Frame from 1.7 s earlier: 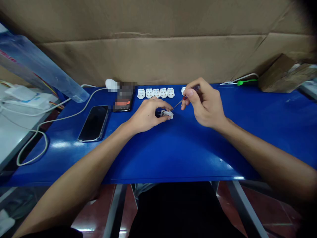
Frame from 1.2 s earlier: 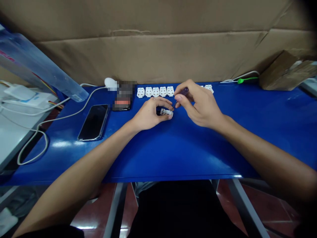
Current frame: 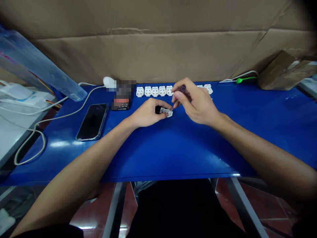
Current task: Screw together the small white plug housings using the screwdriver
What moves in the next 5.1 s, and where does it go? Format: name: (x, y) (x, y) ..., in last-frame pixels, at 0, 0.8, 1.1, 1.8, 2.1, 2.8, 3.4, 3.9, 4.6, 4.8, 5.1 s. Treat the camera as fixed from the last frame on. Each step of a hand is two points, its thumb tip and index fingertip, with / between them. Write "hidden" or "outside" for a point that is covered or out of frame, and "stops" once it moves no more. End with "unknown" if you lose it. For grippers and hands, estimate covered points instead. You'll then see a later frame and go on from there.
screwdriver with translucent purple handle: (180, 93) (177, 92) (176, 93) (180, 95) (185, 104) hidden hidden hidden hidden hidden (179, 91)
left hand: (168, 115)/(174, 111) (170, 115)/(173, 112) (170, 115)/(173, 111) (168, 117)/(173, 112) (168, 118)/(171, 112) (171, 113)/(172, 110) (170, 107)/(167, 102) (171, 110)/(166, 106) (168, 113)/(167, 115) (168, 115)/(167, 117) (166, 115)/(166, 118)
right hand: (174, 93)/(170, 93) (171, 98)/(168, 82) (172, 97)/(165, 83) (177, 100)/(174, 89) (178, 107)/(172, 107) (172, 112)/(173, 114) (173, 106)/(170, 103) (169, 108)/(168, 108) (169, 110)/(169, 110) (178, 102)/(167, 101) (178, 94)/(174, 85)

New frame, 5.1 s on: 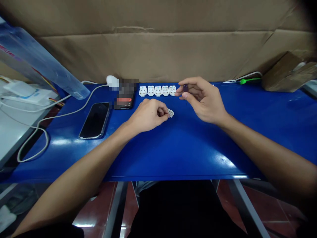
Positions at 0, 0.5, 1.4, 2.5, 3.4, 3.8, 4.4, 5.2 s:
screwdriver with translucent purple handle: (184, 91) (184, 94) (179, 98) (176, 101) (175, 102) (175, 104) (175, 104) (180, 105)
small white plug housing with black end: (170, 114) (168, 118) (169, 117) (169, 117) (169, 117) (169, 117) (170, 116) (171, 122)
left hand: (169, 115)/(169, 118) (168, 122)/(168, 124) (168, 121)/(168, 123) (169, 123)/(168, 123) (169, 123)/(167, 123) (170, 123)/(168, 123) (168, 122)/(169, 122) (173, 126)/(175, 120)
right hand: (183, 94)/(179, 85) (184, 89)/(186, 79) (177, 103)/(175, 89) (175, 104)/(170, 89) (175, 107)/(171, 91) (177, 107)/(167, 91) (175, 108)/(166, 95) (180, 104)/(171, 92)

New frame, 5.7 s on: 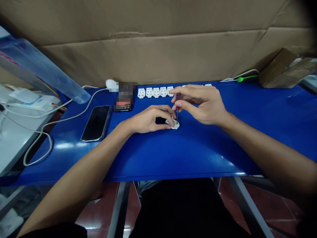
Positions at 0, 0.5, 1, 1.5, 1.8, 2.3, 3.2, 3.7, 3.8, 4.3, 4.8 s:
screwdriver with translucent purple handle: (178, 104) (178, 105) (181, 105) (183, 107) (179, 109) (179, 107) (201, 84) (197, 85) (196, 86) (193, 91) (192, 93)
left hand: (172, 128)/(177, 129) (171, 128)/(180, 130) (171, 128)/(178, 131) (172, 128)/(179, 132) (172, 128)/(177, 132) (172, 128)/(178, 132) (173, 125)/(177, 126) (174, 124)/(174, 113) (175, 118)/(173, 108) (174, 109)/(176, 108) (174, 113)/(176, 111)
right hand: (177, 104)/(168, 94) (177, 104)/(168, 95) (177, 110)/(174, 100) (178, 107)/(175, 102) (179, 108)/(169, 105) (178, 114)/(169, 109) (198, 81)/(203, 76) (192, 88)/(196, 83) (193, 86)/(198, 82) (194, 86)/(200, 81) (192, 90)/(198, 83)

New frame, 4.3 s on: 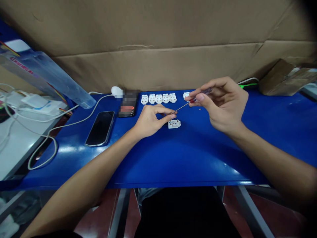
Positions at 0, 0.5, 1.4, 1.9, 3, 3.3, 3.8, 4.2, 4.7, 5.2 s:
screwdriver with translucent purple handle: (195, 99) (194, 101) (190, 106) (187, 110) (185, 106) (185, 107) (183, 109) stops
left hand: (176, 115)/(179, 114) (176, 119)/(179, 117) (177, 130)/(179, 118) (176, 128)/(179, 122) (177, 128)/(175, 121) (177, 127)/(175, 121) (174, 129)/(176, 121) (175, 129)/(176, 122) (176, 128)/(174, 123) (175, 129)/(176, 122)
right hand: (197, 95)/(202, 90) (195, 99)/(200, 92) (184, 112)/(186, 89) (182, 116)/(180, 96) (182, 113)/(177, 92) (183, 111)/(176, 96) (183, 110)/(173, 94) (182, 114)/(174, 96) (184, 113)/(174, 98) (181, 111)/(176, 100)

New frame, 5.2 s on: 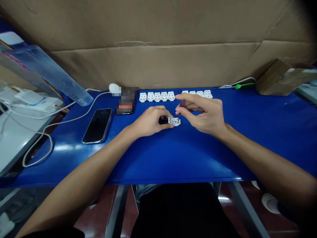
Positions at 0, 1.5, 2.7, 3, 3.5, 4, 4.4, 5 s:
screwdriver with translucent purple handle: (181, 107) (182, 109) (185, 110) (186, 113) (187, 107) hidden hidden hidden
small white plug housing with black end: (172, 122) (173, 122) (175, 119) (177, 118) (183, 111) (179, 92) (177, 96) (177, 96)
left hand: (173, 127)/(174, 120) (174, 127)/(172, 122) (165, 115)/(169, 107) (164, 113)/(167, 108) (165, 112)/(167, 107) (164, 112)/(167, 111) stops
right hand: (179, 109)/(174, 98) (176, 115)/(175, 102) (182, 118)/(174, 107) (181, 124)/(177, 115) (179, 119)/(181, 109) (179, 98)/(177, 91) (177, 101)/(175, 94) (187, 99)/(182, 92)

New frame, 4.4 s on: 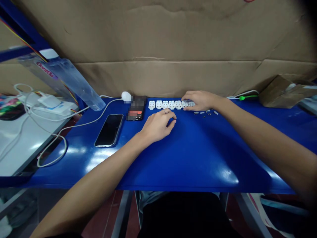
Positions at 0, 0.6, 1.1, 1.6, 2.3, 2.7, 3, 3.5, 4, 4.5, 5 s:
screwdriver with translucent purple handle: hidden hidden hidden hidden (202, 115) (203, 117) (202, 115) (199, 118) (214, 102) (210, 106) (207, 110)
small white plug housing with black end: (191, 104) (192, 104) (193, 103) (185, 131) (184, 131) stops
tiny metal terminal: (196, 113) (196, 113) (196, 113) hidden hidden (195, 119) (195, 117) (187, 121) (179, 123) (181, 124) (182, 122)
left hand: (174, 121)/(175, 120) (174, 121)/(176, 120) (173, 120)/(176, 120) (185, 135)/(187, 130) (183, 135)/(187, 130) (181, 134)/(185, 129) (181, 134)/(185, 129) (191, 123)/(186, 126) (181, 121)/(176, 124) (181, 126)/(178, 126) (187, 125)/(185, 120)
right hand: (184, 109)/(181, 102) (193, 108)/(189, 101) (194, 106)/(193, 103) (198, 124)/(190, 123) (199, 115)/(193, 117) (200, 120)/(193, 120) (198, 118)/(190, 116) (185, 122)/(187, 121) (210, 99)/(204, 106) (205, 104)/(201, 111) (215, 102)/(203, 108)

